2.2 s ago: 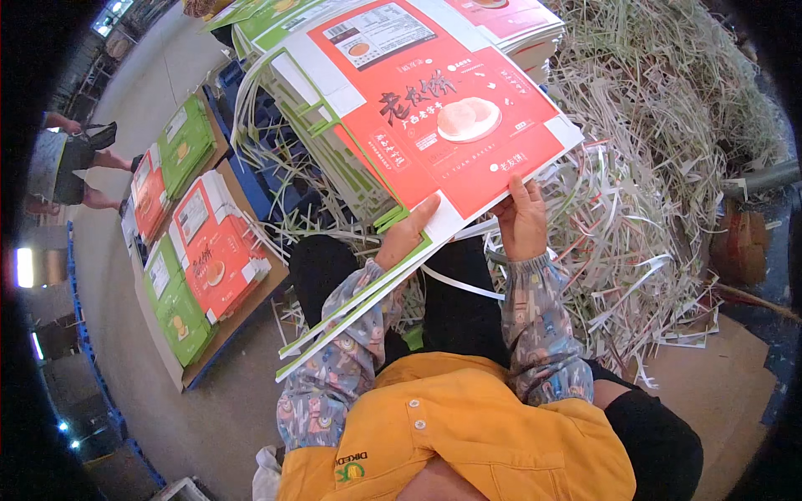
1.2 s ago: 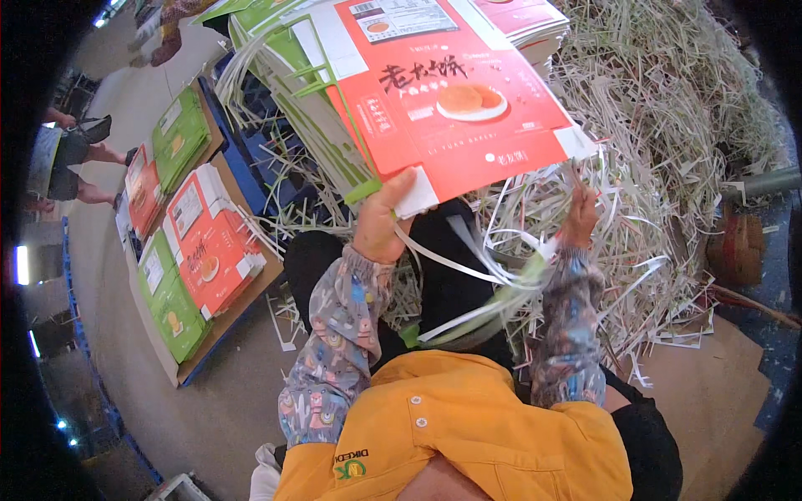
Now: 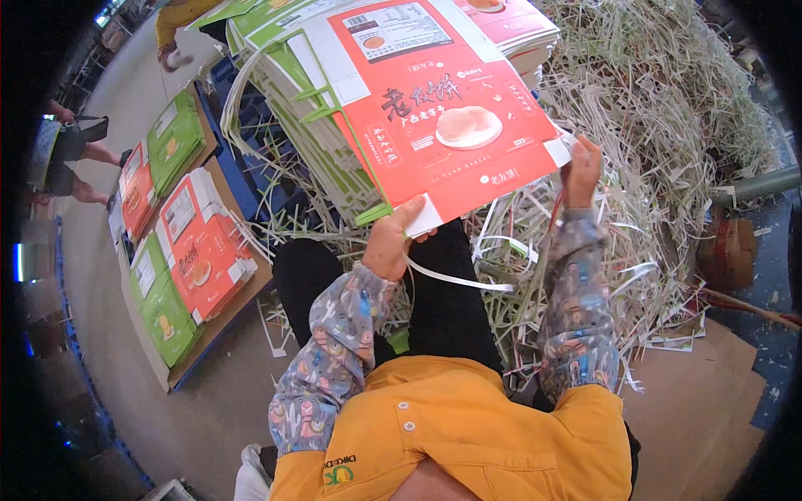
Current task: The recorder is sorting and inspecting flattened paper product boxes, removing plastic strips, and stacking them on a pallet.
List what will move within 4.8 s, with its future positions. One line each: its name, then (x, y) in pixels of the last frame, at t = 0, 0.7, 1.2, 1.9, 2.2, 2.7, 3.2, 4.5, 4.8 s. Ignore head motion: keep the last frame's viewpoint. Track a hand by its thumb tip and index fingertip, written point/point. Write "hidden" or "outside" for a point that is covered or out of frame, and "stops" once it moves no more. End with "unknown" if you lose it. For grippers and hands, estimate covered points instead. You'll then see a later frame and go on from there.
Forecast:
bunch of orange flattened boxes: (436, 100) (422, 99) (420, 100) (441, 112) (453, 116) (439, 121) (428, 119) (419, 121) (394, 126)
green side trim strips: (331, 123) (326, 126) (325, 133) (300, 184) (243, 173) hidden hidden hidden hidden
narrow white and green edge strip: hidden hidden hidden (470, 308) (483, 317) (445, 316) (477, 294) hidden hidden
left hand: (421, 201)/(430, 201) (413, 199)/(428, 205) (386, 197)/(402, 201) (265, 219)/(269, 216) (227, 258)/(213, 230) (477, 270)/(479, 272) (480, 299)/(480, 305) (361, 213)/(360, 193) (362, 218)/(362, 199)
right hand: (579, 143)/(582, 136) (511, 210)/(499, 190) (490, 163)/(485, 157) (548, 157)/(539, 148) (554, 168)/(547, 158) (532, 171)/(523, 163) (512, 170)/(505, 167) (625, 143)/(623, 146) (563, 217)/(558, 223)

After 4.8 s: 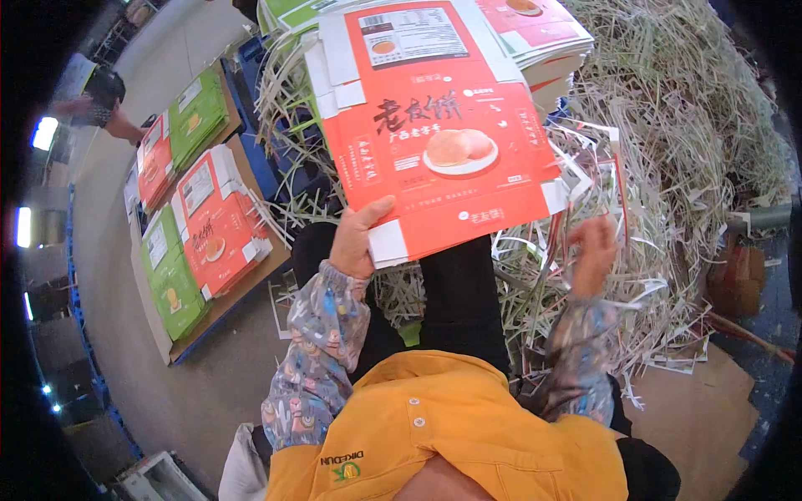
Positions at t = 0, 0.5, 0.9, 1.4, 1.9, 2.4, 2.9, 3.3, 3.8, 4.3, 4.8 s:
bunch of orange flattened boxes: (429, 113) (457, 117) (480, 116) (516, 133) (527, 154) (550, 139) (475, 123) (458, 135) (449, 131) (448, 138) (457, 142)
bundle of long white trim strips: hidden hidden hidden hidden hidden hidden (315, 31) (339, 24) (351, 10) (372, 10) (387, 12)
left hand: (389, 199)/(390, 181) (355, 148)/(361, 152) (318, 135)/(325, 144) (327, 125)/(281, 85) (336, 111)/(336, 106) (299, 28)/(290, 13) (411, 173)/(416, 163) (405, 186)/(399, 167) (395, 184)/(393, 168) (395, 196)/(391, 176) (390, 198)/(388, 180)
right hand: (587, 224)/(581, 229) (520, 199)/(513, 185) (559, 193)/(553, 177) (606, 209)/(600, 190) (621, 226)/(618, 204) (623, 233)/(618, 208) (516, 224)/(518, 209) (590, 218)/(580, 203) (559, 245)/(566, 238) (545, 117)/(535, 127) (548, 129)/(542, 133)

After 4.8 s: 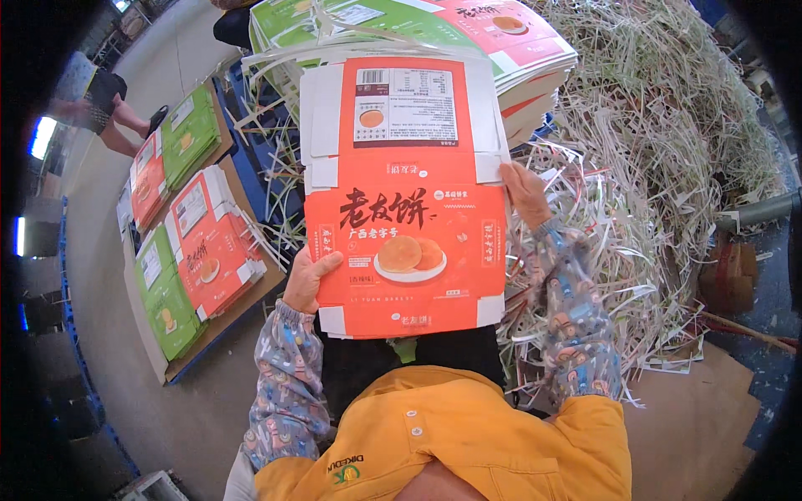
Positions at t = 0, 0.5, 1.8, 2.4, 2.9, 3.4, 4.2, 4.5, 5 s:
bunch of orange flattened boxes: (403, 192) (415, 202) (396, 225) (403, 227) (401, 227) (408, 225) (405, 231) stops
bundle of long white trim strips: (338, 50) (388, 32) (400, 47) stops
left hand: (338, 255)/(339, 234) (317, 264)/(323, 237) (313, 284)/(317, 254) (320, 285)/(323, 255) (324, 286)/(327, 257) (326, 286)/(329, 258) (327, 290)/(329, 259) (328, 288)/(331, 260) (322, 292)/(325, 264)
right hand: (502, 169)/(497, 170) (637, 124)/(637, 111) (504, 221)/(488, 223) (509, 232)/(500, 237) (571, 197)/(578, 188) (514, 260)/(508, 265) (616, 93)/(623, 96) (526, 94)/(525, 97) (514, 68)/(517, 72)

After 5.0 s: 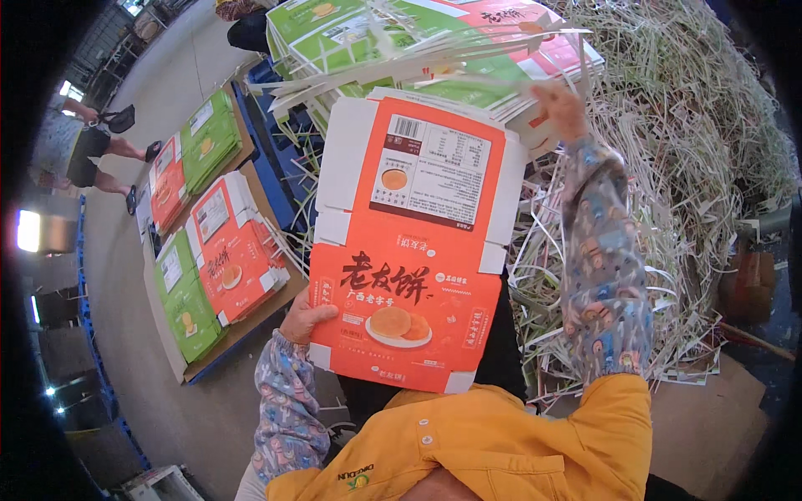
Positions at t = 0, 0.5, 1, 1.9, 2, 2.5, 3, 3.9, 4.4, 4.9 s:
bunch of orange flattened boxes: (414, 248) (405, 251) (416, 226) (400, 273) (400, 269) (387, 293) (266, 210) (190, 271) (193, 265) (203, 280)
left hand: (334, 309)/(337, 280) (338, 307)/(338, 275) (315, 327)/(315, 287) (238, 345)/(216, 315) (208, 355)/(167, 298) (266, 336)/(262, 316) (215, 343)/(198, 335) (235, 275)/(237, 275) (236, 273)/(239, 277) (208, 313)/(207, 311)
right hand: (531, 89)/(533, 92) (547, 121)/(554, 114) (555, 158)/(545, 138) (562, 255)/(578, 223) (567, 253)/(579, 228) (561, 247)/(562, 238) (397, 105)/(410, 49) (426, 241)/(426, 240) (441, 254)/(442, 254) (448, 255)/(449, 246)

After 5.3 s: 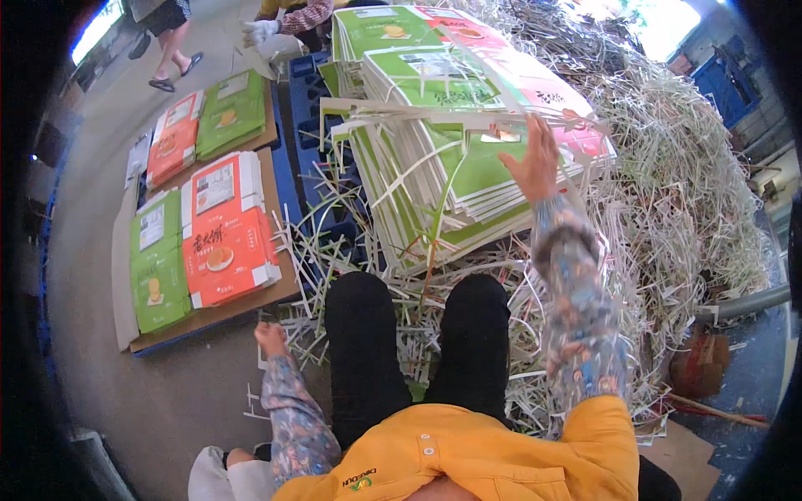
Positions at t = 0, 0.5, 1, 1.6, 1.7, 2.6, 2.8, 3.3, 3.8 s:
bunch of green and orange printed sheets: (489, 103) (489, 103) (489, 103) (489, 103) (489, 103) (500, 107) (497, 110) (500, 112) (514, 103)
bundle of long white trim strips: (464, 118) (417, 190) (642, 290) hidden hidden hidden hidden hidden hidden
left hand: (276, 325)/(265, 321) (279, 303)/(272, 298) (287, 250)/(286, 243) (447, 202)/(443, 190) (444, 201)/(439, 190) (444, 190)/(450, 182) (448, 206)/(452, 200) (448, 197)/(453, 189) (419, 197)/(427, 196)
right hand: (504, 151)/(531, 116) (507, 203)/(511, 199) (643, 334)/(651, 327) (543, 281)/(544, 274) (525, 273)/(524, 266) (495, 172)/(490, 174) (492, 186)/(489, 189) (500, 189)/(492, 190) (517, 168)/(513, 172)

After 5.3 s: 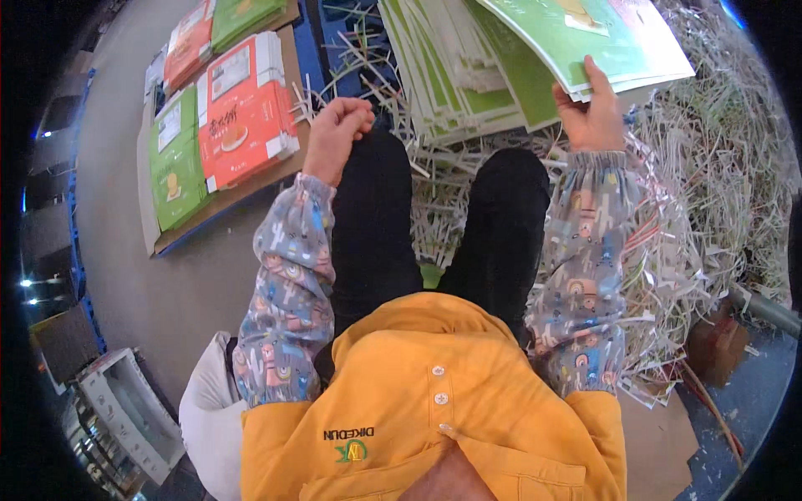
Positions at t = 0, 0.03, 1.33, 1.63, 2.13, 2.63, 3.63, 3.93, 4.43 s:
bunch of green and orange printed sheets: (589, 25) (594, 19) (573, 41) (568, 41) (576, 44) (571, 46) (532, 42) (520, 42) (521, 31)
left hand: (360, 108)/(366, 105) (360, 111)/(365, 107) (354, 0)/(356, 1) outside outside (521, 133)/(519, 126) (354, 100)/(372, 96) (378, 110)/(378, 99) (394, 104)/(403, 97)
right hand: (595, 65)/(586, 62) (596, 59)/(587, 56) (602, 206)/(598, 189) (609, 198)/(590, 183) (622, 199)/(608, 183) (560, 176)/(554, 165) (690, 151)/(677, 143) (688, 146)/(676, 145) (620, 112)/(636, 107)

